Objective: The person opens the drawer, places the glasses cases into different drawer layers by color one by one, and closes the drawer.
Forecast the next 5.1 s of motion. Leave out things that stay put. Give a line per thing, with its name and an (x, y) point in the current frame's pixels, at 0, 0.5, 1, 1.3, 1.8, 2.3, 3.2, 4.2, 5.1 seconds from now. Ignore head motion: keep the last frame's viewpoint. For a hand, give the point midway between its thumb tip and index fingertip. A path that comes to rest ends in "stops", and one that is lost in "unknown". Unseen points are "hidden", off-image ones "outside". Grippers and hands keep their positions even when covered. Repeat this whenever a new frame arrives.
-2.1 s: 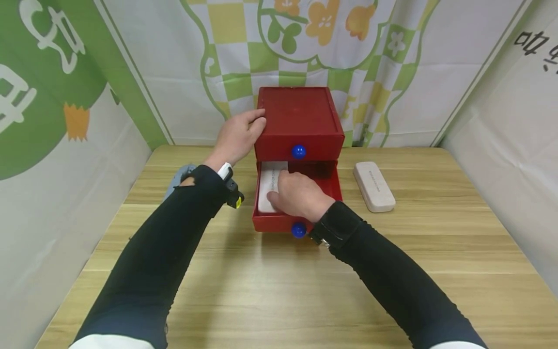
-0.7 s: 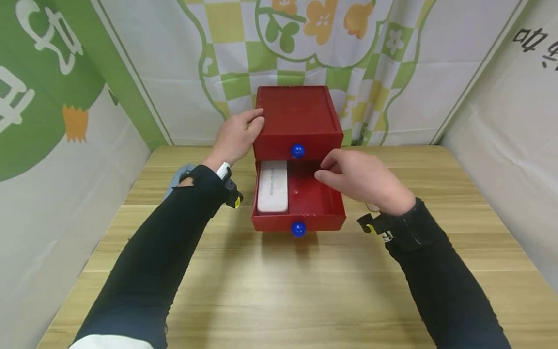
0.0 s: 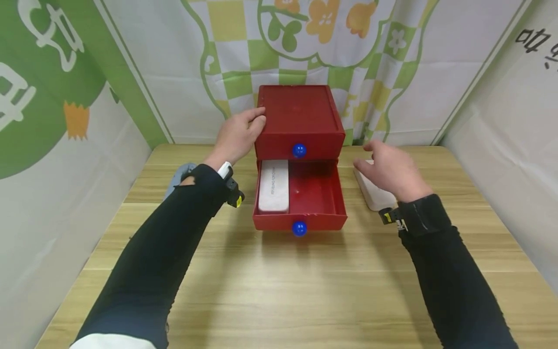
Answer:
white glasses case: (372, 188) (372, 188) (372, 184) (372, 184) (373, 184) (373, 185) (372, 185) (366, 166) (368, 142)
right hand: (352, 156) (354, 164) (356, 178) (356, 183) (358, 185) (358, 186) (359, 184) (353, 168) (360, 146)

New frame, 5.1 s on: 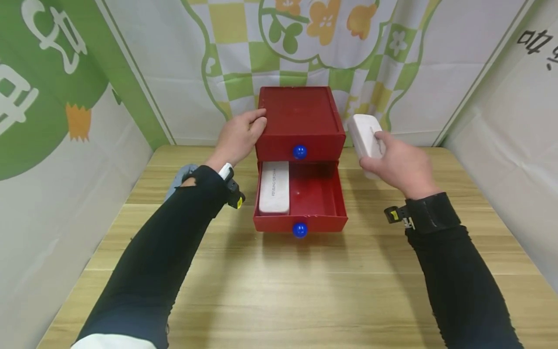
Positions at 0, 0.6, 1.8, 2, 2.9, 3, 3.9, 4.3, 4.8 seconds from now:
white glasses case: (369, 143) (372, 128) (322, 162) (319, 169) (321, 188) (321, 187) (311, 184) (308, 184) (305, 184)
right hand: (361, 147) (364, 133) (322, 171) (320, 177) (317, 190) (317, 188) (306, 190) (302, 188) (299, 192)

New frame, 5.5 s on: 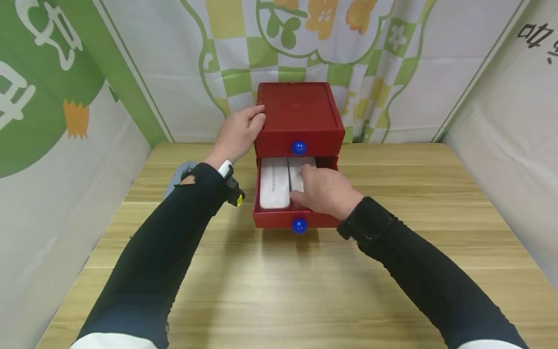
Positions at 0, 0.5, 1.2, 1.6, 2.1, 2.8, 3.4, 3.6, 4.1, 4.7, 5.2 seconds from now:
red drawer with blue knob: (299, 201) (299, 201) (299, 201) (299, 201) (299, 201) (299, 201) (299, 200) (299, 201) (300, 198) (300, 191) (299, 188)
right hand: (291, 189) (291, 189) (295, 185) (295, 183) (293, 184) (280, 228) (289, 234) (290, 232) (291, 226) (291, 211) (287, 210)

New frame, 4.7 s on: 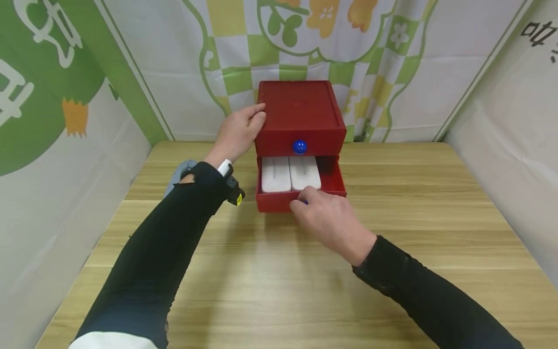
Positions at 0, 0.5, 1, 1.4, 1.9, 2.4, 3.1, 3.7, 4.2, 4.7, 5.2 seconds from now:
red drawer with blue knob: (301, 190) (300, 188) (299, 188) (301, 185) (299, 179) (299, 173) (298, 167) stops
right hand: (292, 211) (288, 209) (287, 210) (289, 204) (286, 197) (286, 185) (286, 175) stops

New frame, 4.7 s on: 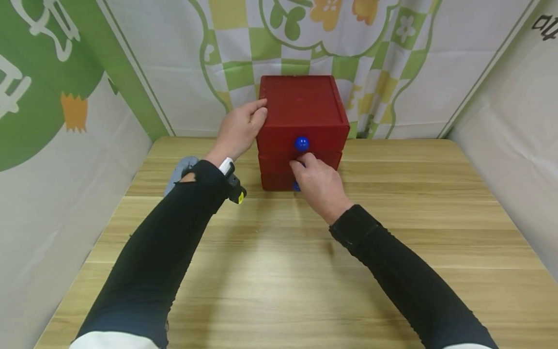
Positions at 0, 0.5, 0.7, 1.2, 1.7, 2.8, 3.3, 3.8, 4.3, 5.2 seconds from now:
red drawer with blue knob: (298, 181) (298, 181) (298, 181) (298, 181) (298, 181) (298, 182) (298, 182) (298, 185) (298, 191) (298, 199)
right hand: (288, 167) (288, 168) (288, 168) (287, 169) (287, 187) (294, 188) (293, 188) (293, 192) (292, 202) (291, 219)

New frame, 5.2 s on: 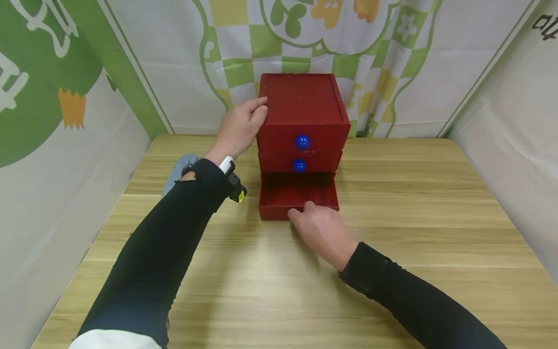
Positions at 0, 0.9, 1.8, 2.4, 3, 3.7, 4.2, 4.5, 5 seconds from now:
red drawer with blue knob: (298, 198) (300, 205) (299, 209) stops
left hand: (260, 103) (261, 104) (260, 104) (260, 104) (260, 103) (259, 102) (249, 106) (241, 123) (229, 149)
right hand: (291, 218) (292, 233) (291, 241) (290, 244) (290, 247) (290, 246) (288, 242) (286, 225) (306, 158)

